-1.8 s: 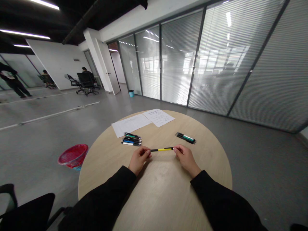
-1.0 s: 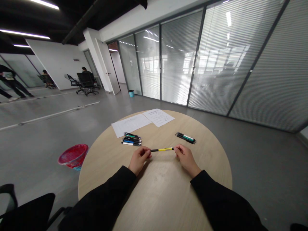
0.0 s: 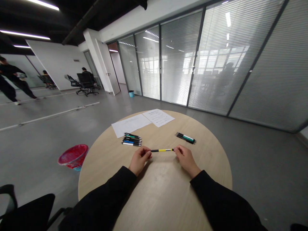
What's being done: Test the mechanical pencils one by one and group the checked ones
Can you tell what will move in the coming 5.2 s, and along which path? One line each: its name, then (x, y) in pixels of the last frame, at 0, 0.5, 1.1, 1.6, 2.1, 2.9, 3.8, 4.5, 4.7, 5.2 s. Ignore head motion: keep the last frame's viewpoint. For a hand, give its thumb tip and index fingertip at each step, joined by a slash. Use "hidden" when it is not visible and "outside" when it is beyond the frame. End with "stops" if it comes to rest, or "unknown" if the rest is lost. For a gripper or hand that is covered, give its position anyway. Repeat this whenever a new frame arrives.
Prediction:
left hand: (152, 152)/(150, 153) (152, 152)/(150, 152) (153, 153)/(152, 154) (152, 152)/(151, 158) (152, 153)/(149, 161) (153, 154)/(151, 155) (150, 150)/(150, 158) (151, 151)/(149, 159) (151, 151)/(149, 161) (152, 153)/(151, 154)
right hand: (174, 148)/(176, 154) (172, 151)/(171, 150) (173, 149)/(172, 151) (173, 149)/(174, 154) (172, 150)/(172, 153) (173, 149)/(172, 151) (172, 152)/(171, 151) (172, 154)/(170, 153) (172, 154)/(169, 153) (173, 153)/(170, 151)

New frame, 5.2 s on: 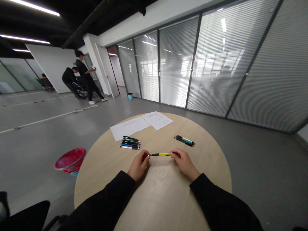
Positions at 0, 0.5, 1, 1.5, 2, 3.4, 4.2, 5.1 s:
left hand: (151, 156)/(150, 158) (150, 156)/(150, 155) (149, 154)/(148, 160) (149, 153)/(147, 156) (148, 154)/(145, 155) (150, 157)/(151, 156) (151, 154)/(151, 155) (147, 151)/(146, 154)

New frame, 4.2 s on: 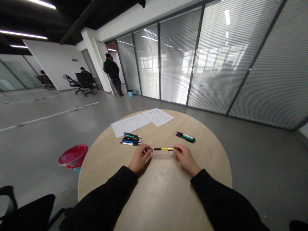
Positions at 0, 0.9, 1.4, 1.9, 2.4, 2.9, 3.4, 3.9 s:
yellow and black mechanical pencil: (165, 149) (167, 147) (168, 147) (171, 145) (165, 148) (164, 149) stops
thin dark refill tube: hidden (152, 147) (152, 147) (147, 144) (150, 146) (153, 149) (158, 153) (158, 154)
left hand: (151, 150)/(152, 151) (148, 147)/(147, 150) (146, 146)/(145, 147) (141, 145)/(139, 145) (145, 146)/(143, 146) (148, 147)/(146, 149) (152, 150)/(149, 151) (152, 150)/(150, 152)
right hand: (174, 150)/(172, 149) (176, 149)/(174, 147) (176, 149)/(174, 147) (180, 147)/(177, 145) (171, 150)/(170, 151) (170, 154)/(170, 155) (168, 155)/(168, 156) (169, 156)/(168, 159)

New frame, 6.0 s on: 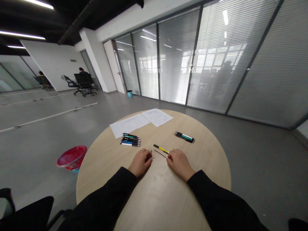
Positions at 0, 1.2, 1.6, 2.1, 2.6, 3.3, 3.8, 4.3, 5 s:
yellow and black mechanical pencil: (163, 150) (163, 150) (164, 149) (169, 139) (169, 139) (172, 136) (166, 142) (165, 143) (162, 150)
thin dark refill tube: (160, 154) (160, 154) (160, 154) (160, 154) (165, 155) (157, 141) (145, 141) (145, 141) (148, 147)
left hand: (151, 159)/(151, 159) (150, 160)/(151, 156) (150, 159)/(151, 155) (156, 157)/(158, 154) (163, 153)/(163, 158) (154, 143)/(156, 145) (145, 141)/(145, 142) (145, 141)/(145, 142) (151, 148)/(152, 149)
right hand: (169, 158)/(170, 160) (172, 154)/(170, 153) (170, 153)/(170, 154) (176, 147)/(174, 147) (175, 147)/(174, 147) (179, 144)/(177, 142) (175, 147)/(173, 146) (175, 147)/(173, 145) (172, 154)/(168, 151)

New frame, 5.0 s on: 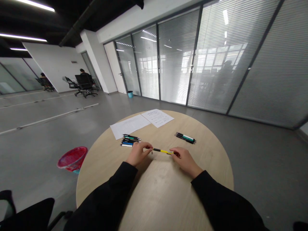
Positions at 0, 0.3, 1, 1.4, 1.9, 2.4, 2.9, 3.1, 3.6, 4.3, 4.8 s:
left hand: (152, 149)/(153, 150) (152, 148)/(152, 144) (151, 156)/(151, 157) (152, 157)/(152, 160) (153, 157)/(153, 162) (153, 158)/(152, 162) (146, 149)/(146, 151) (146, 148)/(147, 149) (147, 147)/(147, 148) (151, 149)/(149, 151) (151, 149)/(150, 151)

